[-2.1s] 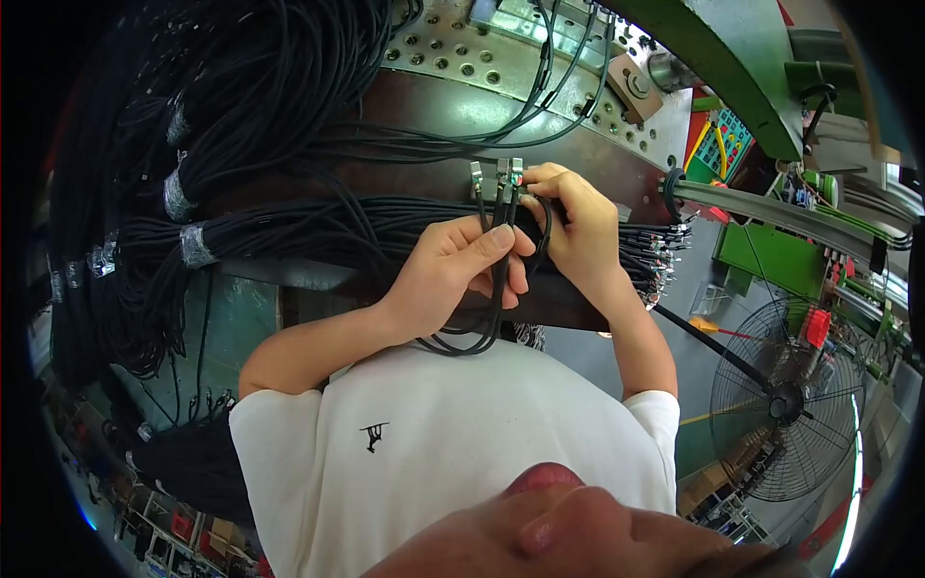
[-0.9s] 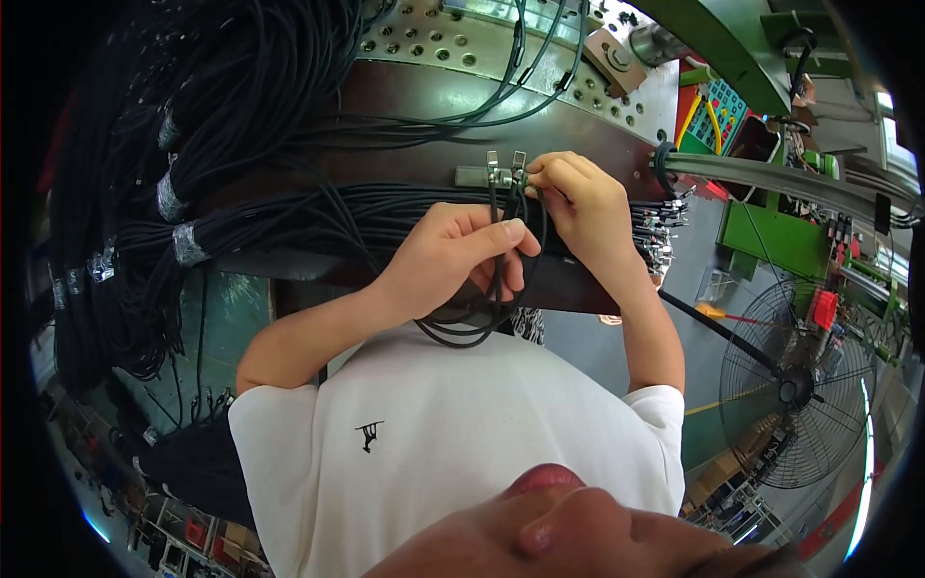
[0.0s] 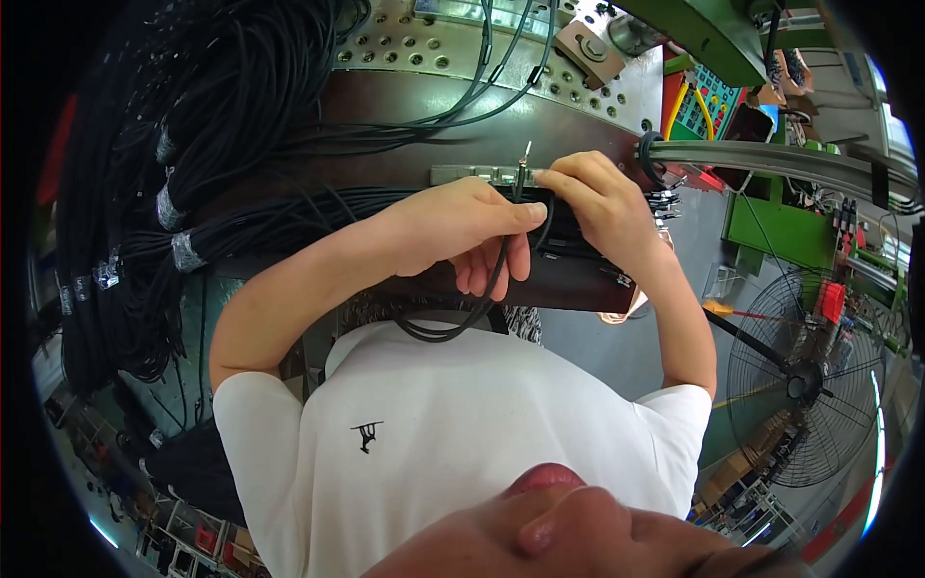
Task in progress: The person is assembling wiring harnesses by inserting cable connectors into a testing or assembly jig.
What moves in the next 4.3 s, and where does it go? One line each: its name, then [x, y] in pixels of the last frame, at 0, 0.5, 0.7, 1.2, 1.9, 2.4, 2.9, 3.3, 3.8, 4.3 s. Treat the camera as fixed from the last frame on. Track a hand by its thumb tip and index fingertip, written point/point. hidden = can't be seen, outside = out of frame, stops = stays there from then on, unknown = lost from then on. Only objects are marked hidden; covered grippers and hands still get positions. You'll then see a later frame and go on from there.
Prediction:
bunch of black connector cables: [513, 231] [526, 231] [526, 231] [526, 231] [526, 231] [505, 230] [463, 59] [478, 60] [486, 65] [487, 63]
bunch of black connector cables: [503, 58] [503, 58] [503, 58] [524, 49] [132, 77] hidden hidden hidden hidden hidden
left hand: [546, 209]/[514, 274] [471, 118]/[478, 127] [454, 11]/[458, 19] [542, 20]/[567, 54] [127, 56]/[146, 60] [497, 204]/[473, 235] outside/[528, 17] [462, 4]/outside [461, 12]/outside outside
right hand: [566, 199]/[547, 175] [578, 191]/[582, 181] [577, 192]/[580, 184] outside/[598, 0] [522, 113]/[532, 97] [530, 164]/[526, 145] [559, 15]/[556, 0] [544, 24]/[542, 11] [544, 25]/[546, 15] [539, 26]/[553, 15]

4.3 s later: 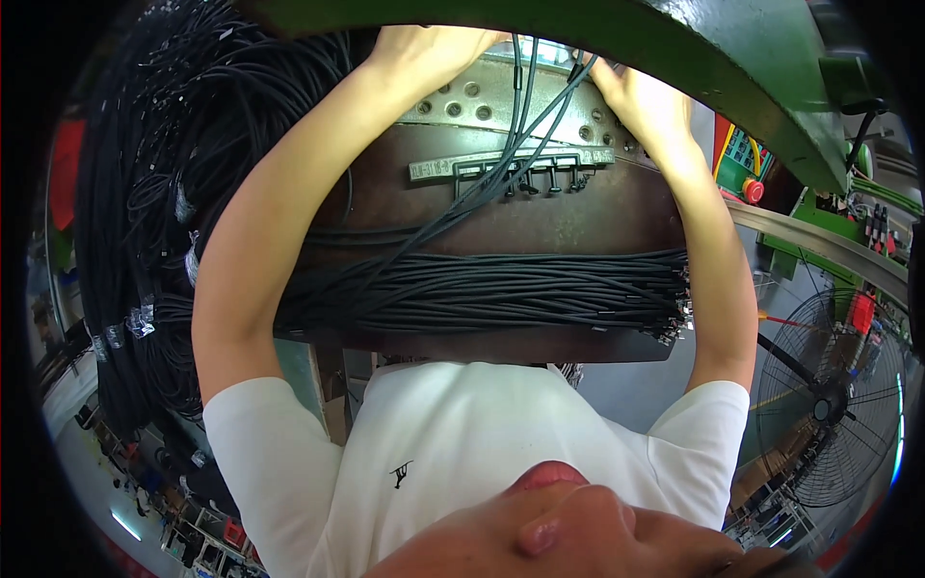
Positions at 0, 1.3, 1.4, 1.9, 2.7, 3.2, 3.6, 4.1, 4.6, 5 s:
slotted metal jig bar: hidden hidden hidden hidden [573, 64] [558, 266] [641, 289] [663, 303] [654, 293] [651, 280]
bunch of black connector cables: [532, 104] [538, 101] [538, 97] [567, 78] [580, 145] [570, 381] [576, 377] [582, 373] stops
yellow-handled cutting pliers: [741, 152] [741, 152] [741, 152] [741, 152] [741, 152] [740, 137] [762, 351] [694, 376] [660, 363] [655, 355]
left hand: [498, 20]/outside [511, 33]/[504, 21] [518, 28]/[510, 16] [506, 20]/[499, 16] [450, 32]/[456, 30] [561, 265]/[526, 235] [638, 309]/[641, 245] [676, 335]/[648, 244] [680, 331]/[650, 234] [680, 301]/[655, 214]
right hand: [587, 56]/[601, 43] [578, 56]/[594, 39] [586, 61]/[600, 42] [618, 14]/[616, 4] [658, 124]/[658, 97] [751, 135]/[762, 121] [784, 337]/[788, 316] [666, 370]/[708, 324] [675, 349]/[680, 301] [671, 345]/[672, 295]

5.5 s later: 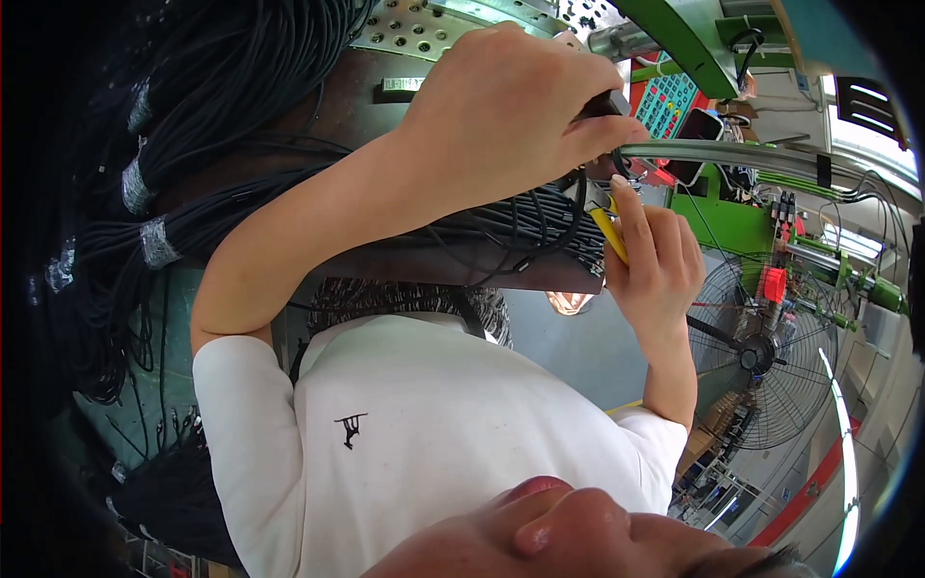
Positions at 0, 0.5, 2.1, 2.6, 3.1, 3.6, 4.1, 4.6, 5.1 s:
slotted metal jig bar: [607, 113] [525, 148] hidden hidden hidden hidden hidden hidden hidden
bunch of black connector cables: [546, 228] [535, 223] [492, 56] [483, 71] stops
yellow-handled cutting pliers: [610, 231] [696, 172] [655, 117] stops
left hand: [618, 136]/[595, 88] [491, 101]/[496, 91] outside [439, 19]/[437, 14] [447, 10]/[448, 7] [441, 9]/[440, 1] [434, 26]/outside [288, 276]/[281, 250] [290, 265]/[287, 240]
right hand: [622, 231]/[618, 180] [674, 159]/[686, 152] [546, 31]/[544, 19] [528, 37]/[534, 35] [527, 36]/[539, 34] [534, 31]/[541, 30] [559, 64]/[573, 41] [531, 295]/[540, 279] [532, 278]/[533, 270]

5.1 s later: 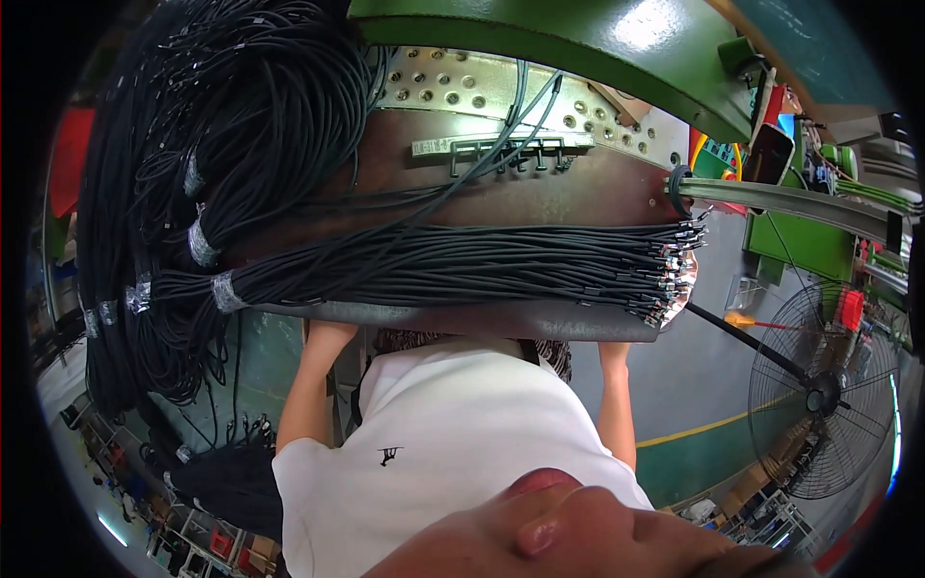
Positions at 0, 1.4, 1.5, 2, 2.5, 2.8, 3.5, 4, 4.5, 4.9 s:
slotted metal jig bar: [503, 143] [503, 143] [503, 143] [503, 143] [503, 143] [503, 143] [539, 212] stops
bunch of black connector cables: hidden hidden hidden hidden [632, 270] [648, 311] [514, 270] [492, 272] [501, 263] [514, 265]
black plastic molding runner: [510, 158] [631, 189] [713, 250] hidden hidden hidden hidden hidden hidden hidden
left hand: [356, 297]/[353, 273] [442, 229]/[435, 192] [434, 249]/[430, 216] [425, 246]/[419, 231] [648, 281]/[619, 276] [635, 331]/[634, 334] [529, 266]/[553, 274] [494, 267]/[525, 285] [493, 259]/[524, 248] [509, 261]/[534, 287]
right hand: [597, 310]/[598, 301] [654, 207]/[665, 197] [717, 262]/[724, 251] [565, 258]/[566, 217] [641, 281]/[668, 223] [721, 308]/[706, 266] [563, 222]/[559, 202] [532, 224]/[532, 215] [557, 218]/[552, 209] [560, 234]/[559, 219]

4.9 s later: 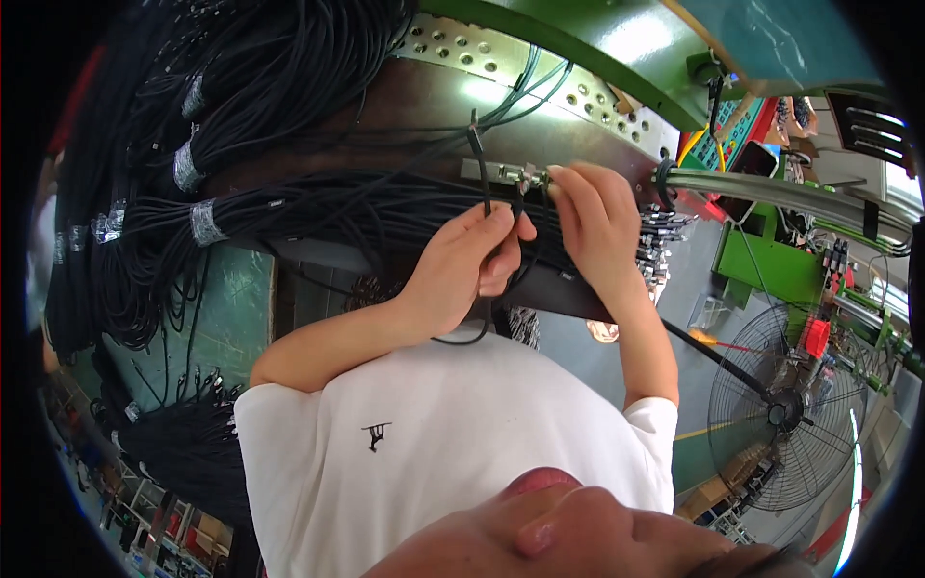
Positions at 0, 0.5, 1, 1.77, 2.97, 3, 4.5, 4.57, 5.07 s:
slotted metal jig bar: [535, 176] [556, 182] [525, 179] [547, 181] [547, 181] [547, 181] [541, 42] [539, 17] hidden
bunch of black connector cables: [529, 81] [529, 81] [529, 81] [529, 81] [556, 69] [552, 70] hidden hidden hidden
bunch of black connector cables: [506, 220] [529, 229] [534, 218] [580, 236] [550, 245] [550, 245] [537, 125] [530, 101] [519, 67]
left hand: [503, 213]/[524, 242] [498, 159]/[550, 178] [531, 195]/[550, 223] [578, 248]/[549, 247] [572, 38]/[584, 75] [563, 35]/[577, 73] [565, 119]/[577, 172] [562, 77]/[575, 121] [551, 9]/[557, 29]
right hand: [553, 201]/[555, 182] [582, 202]/[576, 188] [584, 207]/[572, 193] [620, 215]/[627, 198] [625, 26]/[630, 22] [619, 26]/[626, 21] [573, 61]/[567, 40] [575, 44]/[573, 29] [588, 41]/[585, 23]

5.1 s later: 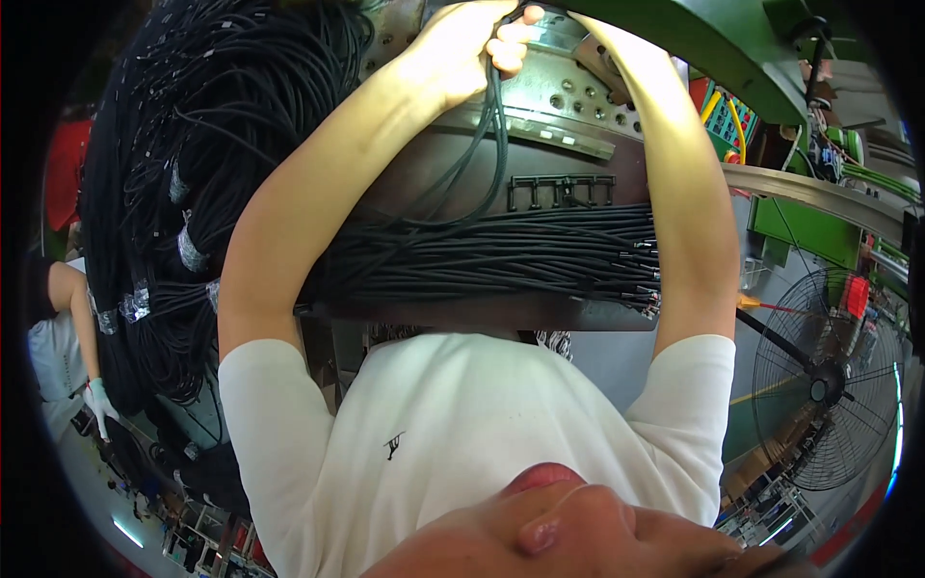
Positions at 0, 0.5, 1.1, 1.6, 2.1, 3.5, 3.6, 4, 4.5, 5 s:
slotted metal jig bar: [523, 130] [523, 130] [523, 130] [523, 130] [523, 130] [523, 130] [523, 130] [523, 130] [507, 117] [568, 218]
bunch of black connector cables: [494, 75] [511, 88] [512, 88] [511, 88] [495, 106] stops
left hand: [512, 3]/[524, 25] [470, 20]/outside [461, 27]/[471, 8] [474, 47]/[532, 34] [368, 336]/[369, 317] [574, 350]/[587, 282] [573, 291]/[564, 214] [379, 234]/[374, 211] [528, 284]/[500, 264] [588, 339]/[595, 342]
right hand: [564, 29]/[557, 10] [558, 38]/[560, 23] [559, 35]/[576, 24] [559, 29]/[577, 22] [732, 291]/[744, 281] [607, 189]/[609, 166] [603, 188]/[607, 174] [693, 213]/[706, 190] [546, 126]/[542, 98] [632, 179]/[594, 168]

